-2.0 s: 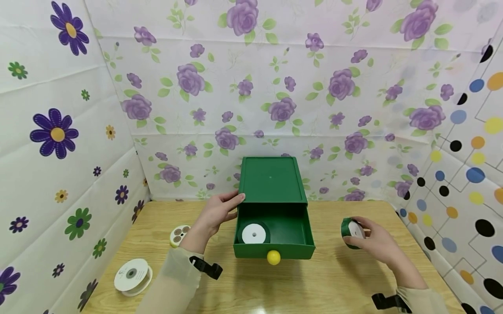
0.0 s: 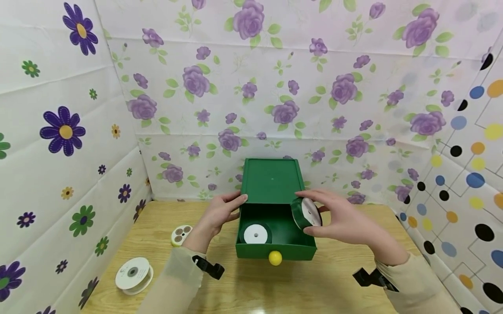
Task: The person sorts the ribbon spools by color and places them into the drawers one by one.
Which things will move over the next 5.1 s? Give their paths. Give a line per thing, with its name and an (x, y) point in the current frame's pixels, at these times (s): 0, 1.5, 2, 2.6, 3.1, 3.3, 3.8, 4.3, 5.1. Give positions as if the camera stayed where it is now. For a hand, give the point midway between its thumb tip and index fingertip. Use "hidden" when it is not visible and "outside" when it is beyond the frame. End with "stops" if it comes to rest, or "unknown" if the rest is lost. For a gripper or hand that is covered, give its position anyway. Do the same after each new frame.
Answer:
green ribbon spool: (307, 215) (292, 230) (292, 232) (291, 233) (290, 233) (290, 233) (291, 231) (295, 222) (295, 222)
right hand: (296, 210) (281, 227) (281, 230) (280, 232) (279, 232) (279, 232) (278, 229) (294, 206) (298, 256)

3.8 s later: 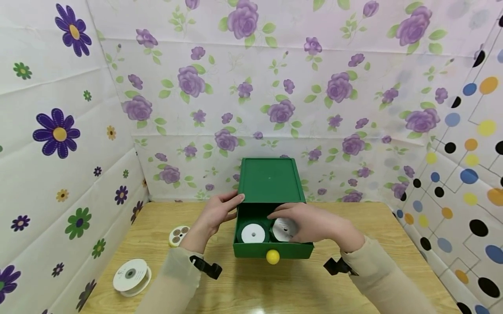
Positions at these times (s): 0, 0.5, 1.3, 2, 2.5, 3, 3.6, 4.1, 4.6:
green top drawer with yellow knob: (273, 237) (273, 237) (273, 237) (273, 237) (273, 237) (273, 237) (273, 231) (273, 221) (272, 214)
right hand: (275, 228) (291, 204) (296, 255) (265, 273) (259, 263) (261, 258) (262, 248) (264, 231) (264, 219)

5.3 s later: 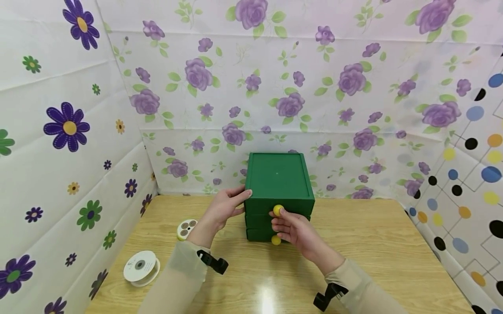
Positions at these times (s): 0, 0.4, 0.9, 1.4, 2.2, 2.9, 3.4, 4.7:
green middle drawer with yellow knob: (270, 223) (270, 223) (270, 223) (270, 223) (270, 223) (270, 223) (270, 223) (280, 223)
left hand: (246, 188) (246, 187) (245, 188) (246, 187) (246, 188) (246, 187) (237, 196) (276, 228)
right hand: (271, 211) (271, 211) (280, 217) (307, 187) (302, 177) (301, 181) stops

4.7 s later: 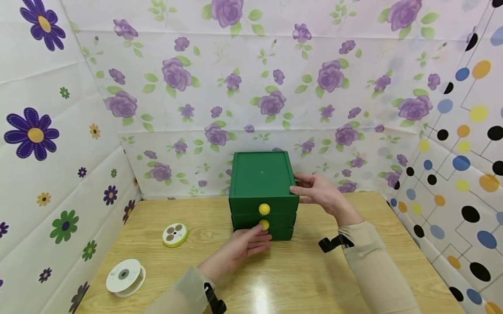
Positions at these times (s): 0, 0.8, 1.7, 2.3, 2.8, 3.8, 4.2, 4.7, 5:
green middle drawer with yellow knob: (264, 222) (264, 222) (265, 224) (266, 231) (266, 235) (267, 240) stops
left hand: (262, 227) (262, 223) (263, 227) (264, 244) (265, 253) (264, 265) (264, 267) (261, 278) (247, 294)

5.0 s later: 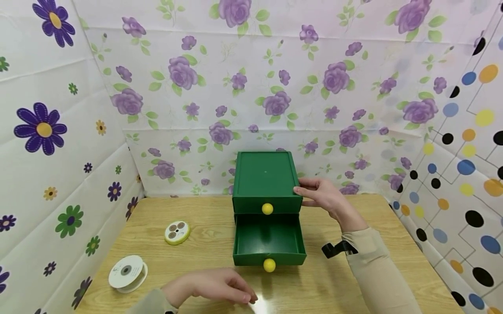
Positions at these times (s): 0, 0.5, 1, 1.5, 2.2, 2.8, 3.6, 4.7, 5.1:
left hand: (249, 292) (218, 262) (193, 225) (175, 211) (183, 214) (184, 225) stops

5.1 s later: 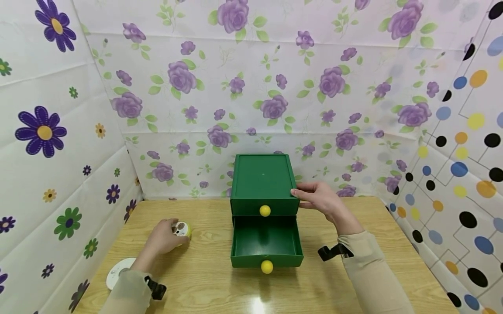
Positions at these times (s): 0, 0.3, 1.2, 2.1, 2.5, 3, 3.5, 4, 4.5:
yellow ribbon spool: (180, 231) (185, 230) (204, 231) (228, 233) (241, 233) (262, 234) (268, 234) (268, 239) (267, 242)
left hand: (183, 227) (189, 226) (208, 228) (232, 229) (245, 231) (265, 230) (270, 232) (270, 238) (268, 239)

